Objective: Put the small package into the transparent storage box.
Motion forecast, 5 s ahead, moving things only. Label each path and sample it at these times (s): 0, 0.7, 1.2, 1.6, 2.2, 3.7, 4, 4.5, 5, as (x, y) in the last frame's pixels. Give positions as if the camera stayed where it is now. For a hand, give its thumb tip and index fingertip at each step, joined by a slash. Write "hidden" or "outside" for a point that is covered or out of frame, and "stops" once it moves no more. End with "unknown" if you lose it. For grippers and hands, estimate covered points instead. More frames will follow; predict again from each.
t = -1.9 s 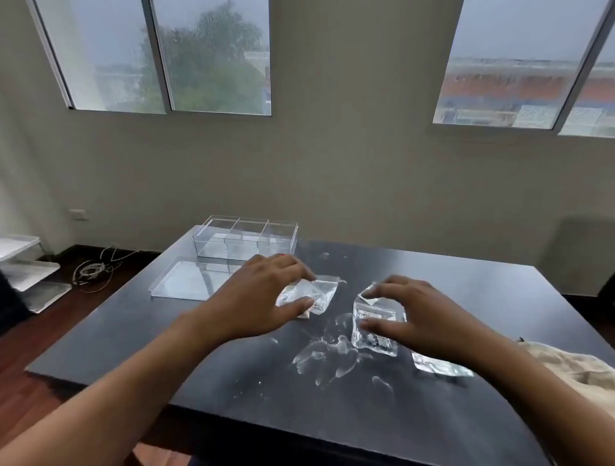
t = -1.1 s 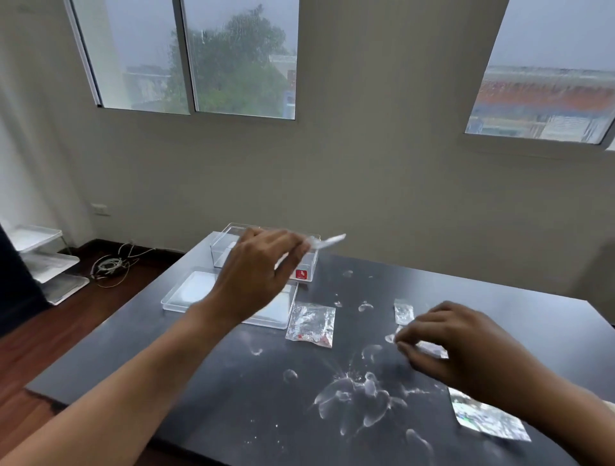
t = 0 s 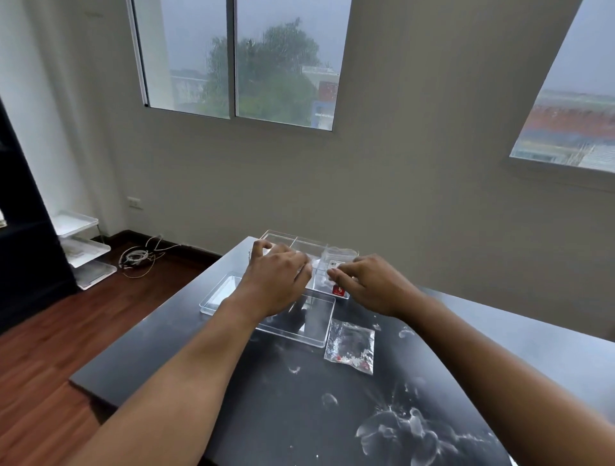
small silvery zip packet: (336, 266) (332, 278) (342, 277) (342, 277) (342, 277) hidden hidden hidden hidden
small packet with red bits: (350, 346) (350, 346) (350, 346) (351, 342) (352, 334) (319, 266) (320, 261) (316, 261) (312, 264)
tiny clear packet: (449, 347) (449, 347) (449, 347) (449, 349) (461, 350) (336, 273) (337, 272) (333, 277) hidden
left hand: (307, 263)/(306, 268) (316, 256)/(307, 276) (331, 263)/(328, 264) (372, 362)/(373, 322) (369, 343)/(362, 337) (313, 263)/(306, 272) (317, 265)/(319, 263) (310, 262)/(301, 277) (360, 289)/(358, 291)
right hand: (331, 269)/(343, 290) (336, 270)/(358, 289) (369, 262)/(361, 264) (435, 340)/(429, 321) (458, 362)/(443, 331) (347, 271)/(356, 287) (340, 280)/(343, 289) (337, 284)/(338, 286) (422, 295)/(415, 294)

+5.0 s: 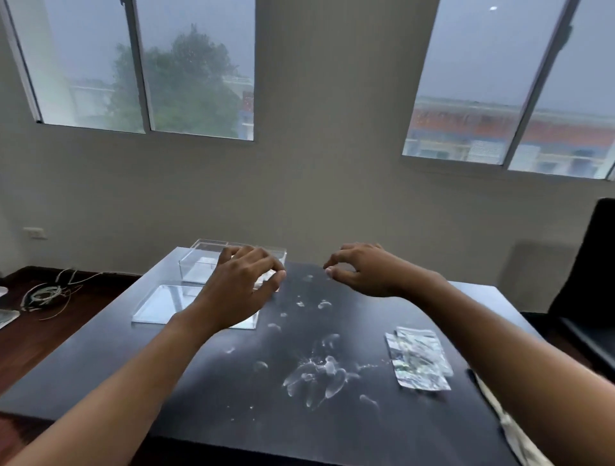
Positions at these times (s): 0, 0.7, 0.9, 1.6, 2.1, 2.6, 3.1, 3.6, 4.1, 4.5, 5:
shiny zip packet: (416, 366) (421, 371) (421, 366) (398, 324) (295, 273) (206, 260) (202, 254) hidden hidden hidden hidden
clear zip packet with white pieces: (426, 349) (428, 346) (427, 346) (427, 312) (365, 260) (260, 241) (233, 228) (206, 247) (206, 257) (208, 261) (209, 264)
left hand: (279, 272)/(279, 275) (442, 389)/(431, 358) (434, 372)/(425, 363) (391, 323)/(394, 326) (283, 275)/(285, 268) (193, 254)/(200, 253) (195, 264)/(198, 264) (199, 264)/(188, 255) (199, 269)/(196, 267) (199, 276)/(199, 269) (200, 275)/(198, 269)
right hand: (328, 268)/(326, 270) (447, 345)/(430, 329) (442, 340)/(427, 322) (439, 303)/(440, 308) (377, 253)/(382, 252) (275, 236)/(278, 242) (246, 228)/(246, 219) (213, 241)/(220, 243) (208, 249)/(212, 253) (218, 248)/(215, 254) (217, 255)/(224, 268)

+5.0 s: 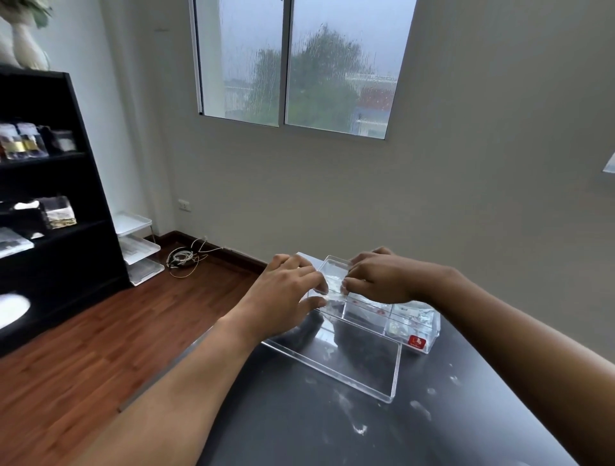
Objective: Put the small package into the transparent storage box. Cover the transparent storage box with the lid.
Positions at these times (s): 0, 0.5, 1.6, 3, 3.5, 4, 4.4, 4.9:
transparent box lid: (333, 350) (333, 350) (320, 340) (376, 278) (373, 284) (370, 287) (370, 284) (365, 285)
left hand: (325, 300)/(323, 292) (326, 309)/(319, 298) (290, 340)/(277, 329) (322, 254)/(327, 241) (317, 262)/(325, 252) (320, 267)/(327, 258) (341, 281)/(348, 281) (343, 285)/(348, 286)
right hand: (345, 278)/(348, 293) (350, 304)/(342, 302) (370, 352)/(372, 352) (407, 322)/(407, 265) (400, 325)/(402, 273) (394, 324)/(399, 279) (390, 320)/(385, 286) (391, 322)/(388, 290)

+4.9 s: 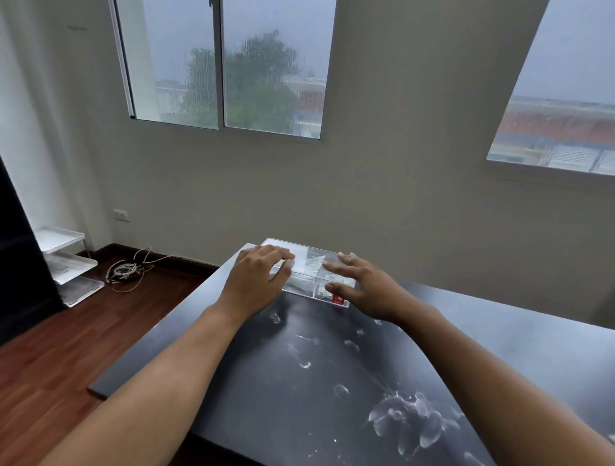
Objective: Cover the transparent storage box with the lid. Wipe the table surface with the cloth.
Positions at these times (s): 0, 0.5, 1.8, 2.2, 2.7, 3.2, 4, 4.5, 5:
beige cloth: hidden outside outside outside (493, 457) (438, 348) (419, 385) (408, 387) (340, 386)
left hand: (286, 262)/(291, 262) (314, 287)/(320, 281) outside (589, 399)/(576, 399) (418, 375)/(418, 348) (330, 345)/(332, 340) (303, 357)/(314, 342) (276, 341)/(289, 316) (262, 336)/(281, 313)
right hand: (327, 285)/(324, 261) (390, 310)/(385, 286) outside outside outside/(429, 401) (400, 352)/(399, 318) (384, 406)/(368, 351) (357, 382)/(369, 336) (288, 396)/(301, 344)

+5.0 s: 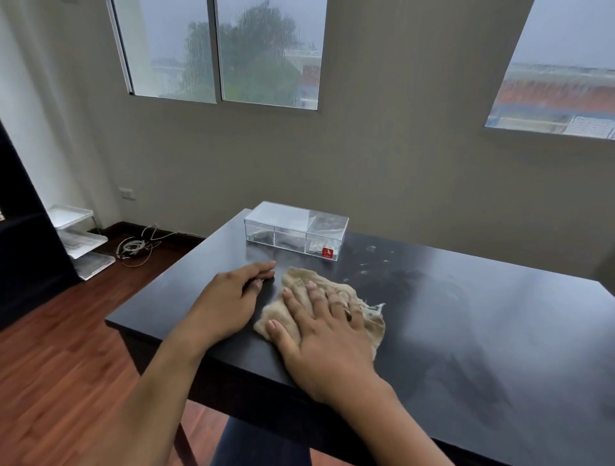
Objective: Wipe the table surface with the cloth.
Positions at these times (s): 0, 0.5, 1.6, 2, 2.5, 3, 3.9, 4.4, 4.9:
beige cloth: (320, 312) (308, 299) (398, 296) (399, 254) (390, 249) (379, 258) (366, 285) (449, 322) (431, 353)
left hand: (256, 281)/(272, 261) (250, 281)/(268, 265) (301, 305)/(304, 276) (300, 308)/(305, 279) (299, 306)/(306, 276) (295, 304)/(303, 275) (288, 303)/(302, 287) (291, 308)/(306, 293) (316, 316)/(323, 290)
right hand: (275, 322)/(288, 283) (257, 304)/(269, 274) (364, 302)/(372, 274) (364, 248)/(379, 237) (356, 241)/(374, 231) (350, 259)/(364, 243) (329, 287)/(347, 266) (408, 320)/(418, 294) (410, 367)/(400, 325)

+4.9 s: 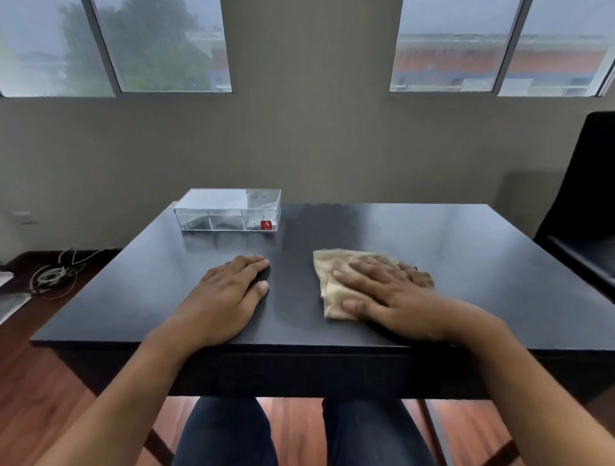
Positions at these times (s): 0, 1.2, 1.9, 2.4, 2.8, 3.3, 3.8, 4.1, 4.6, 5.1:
beige cloth: (365, 282) (371, 219) (389, 226) (341, 264) (403, 217) (354, 210) (356, 280) (493, 271) (459, 263) (483, 216)
left hand: (264, 280)/(267, 257) (266, 275)/(270, 252) (259, 273)/(269, 251) (257, 270)/(268, 248) (259, 270)/(267, 248) (257, 270)/(262, 246) (272, 275)/(263, 248) (312, 282)/(290, 247) (390, 263)/(382, 239) (391, 258)/(385, 239)
right hand: (350, 297)/(338, 268) (346, 223)/(353, 209) (376, 236)/(366, 221) (340, 295)/(319, 263) (386, 224)/(379, 210) (327, 211)/(333, 199) (339, 304)/(324, 269) (476, 282)/(458, 256) (435, 277)/(427, 249) (456, 212)/(467, 204)

